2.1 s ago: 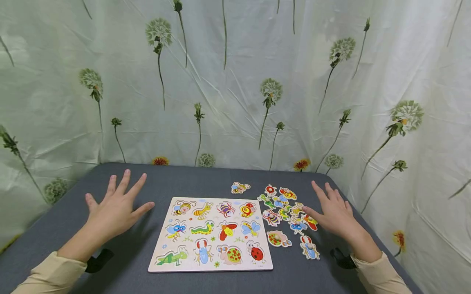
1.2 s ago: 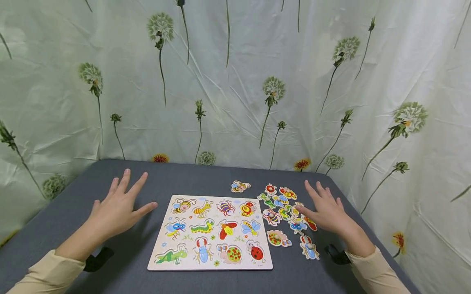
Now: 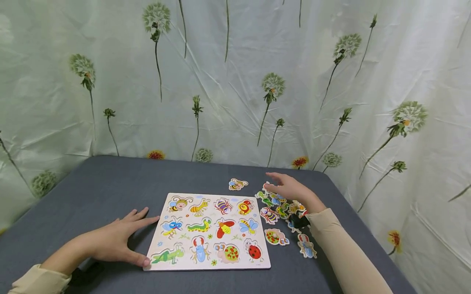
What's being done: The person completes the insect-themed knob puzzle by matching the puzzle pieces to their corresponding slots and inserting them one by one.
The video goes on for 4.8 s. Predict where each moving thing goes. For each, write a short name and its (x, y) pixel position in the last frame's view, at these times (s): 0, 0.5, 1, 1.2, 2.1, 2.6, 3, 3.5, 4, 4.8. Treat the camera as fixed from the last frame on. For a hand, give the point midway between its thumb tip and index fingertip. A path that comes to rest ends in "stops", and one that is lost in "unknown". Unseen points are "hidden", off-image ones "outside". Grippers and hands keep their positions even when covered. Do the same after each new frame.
bee puzzle piece: (238, 185) (238, 185) (236, 185) (236, 184) (235, 184) (233, 181) (228, 181) (218, 182) (205, 186) (189, 194)
right hand: (263, 182) (246, 181) (234, 185) (233, 186) (233, 186) (231, 183) (225, 183) (215, 183) (203, 187) (186, 196)

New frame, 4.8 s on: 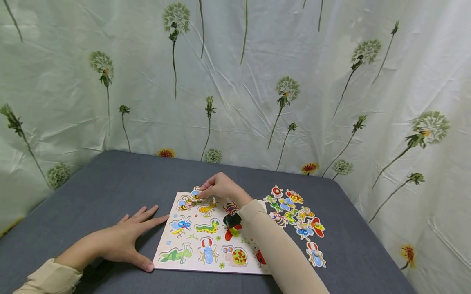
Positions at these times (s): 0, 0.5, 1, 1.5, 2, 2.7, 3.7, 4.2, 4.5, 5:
bee puzzle piece: (199, 194) (188, 201) stops
right hand: (196, 196) (187, 201) (184, 203) (182, 206) (183, 206) (183, 205) (191, 202) (207, 196) (219, 196) (239, 196)

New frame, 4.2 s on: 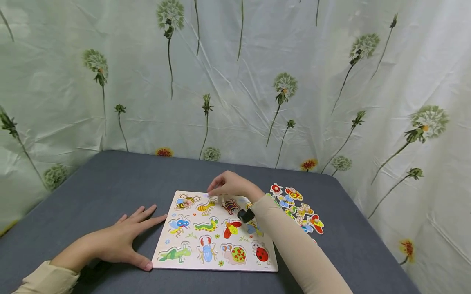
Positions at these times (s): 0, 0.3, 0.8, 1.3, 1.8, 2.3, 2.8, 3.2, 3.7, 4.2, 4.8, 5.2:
right hand: (206, 195) (218, 195) (238, 195) (252, 196) (264, 199) (278, 200) (292, 206) (299, 209) (303, 211) (304, 212) (310, 212) (315, 211)

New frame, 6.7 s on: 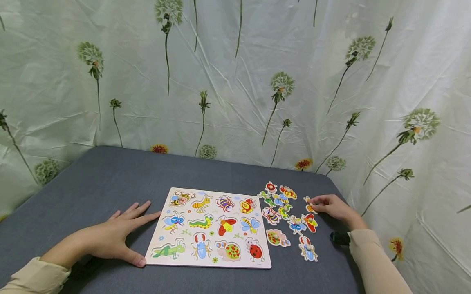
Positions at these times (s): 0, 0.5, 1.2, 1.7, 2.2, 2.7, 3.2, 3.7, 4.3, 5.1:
yellow ant puzzle piece: (311, 206) (308, 204) (290, 196) (279, 197) (270, 196) (256, 197) (243, 198) (231, 199) (218, 200) (205, 203)
right hand: (310, 207) (307, 204) (291, 197) (279, 196) (271, 196) (255, 196) (241, 197) (229, 197) (215, 198) (202, 202)

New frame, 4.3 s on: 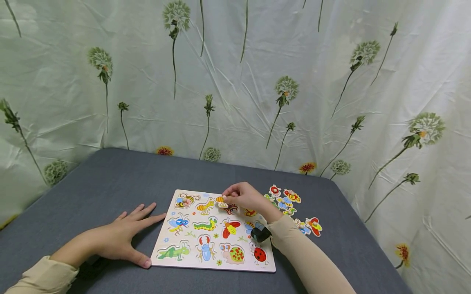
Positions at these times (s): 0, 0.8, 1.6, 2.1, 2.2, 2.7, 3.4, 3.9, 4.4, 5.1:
yellow ant puzzle piece: (222, 202) (210, 205) (203, 207) stops
right hand: (220, 200) (207, 204) (201, 208) (201, 207) (201, 207) (201, 207) (202, 207) (208, 204) (225, 202) (246, 204)

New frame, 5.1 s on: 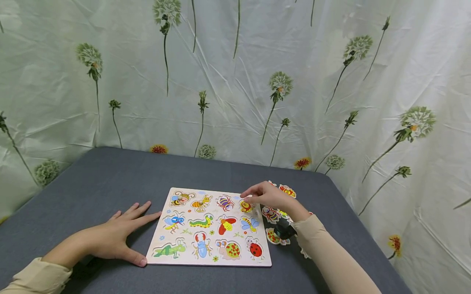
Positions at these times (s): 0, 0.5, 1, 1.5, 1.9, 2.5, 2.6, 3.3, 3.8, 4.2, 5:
purple spider puzzle piece: (270, 215) (270, 215) (270, 215) (270, 214) (270, 215) (271, 212) (272, 211) (264, 208) (247, 204) (234, 201) (224, 203)
right hand: (241, 201) (254, 204) (264, 210) (268, 215) (268, 216) (268, 214) (268, 213) (264, 208) (248, 204) (235, 203) (222, 205)

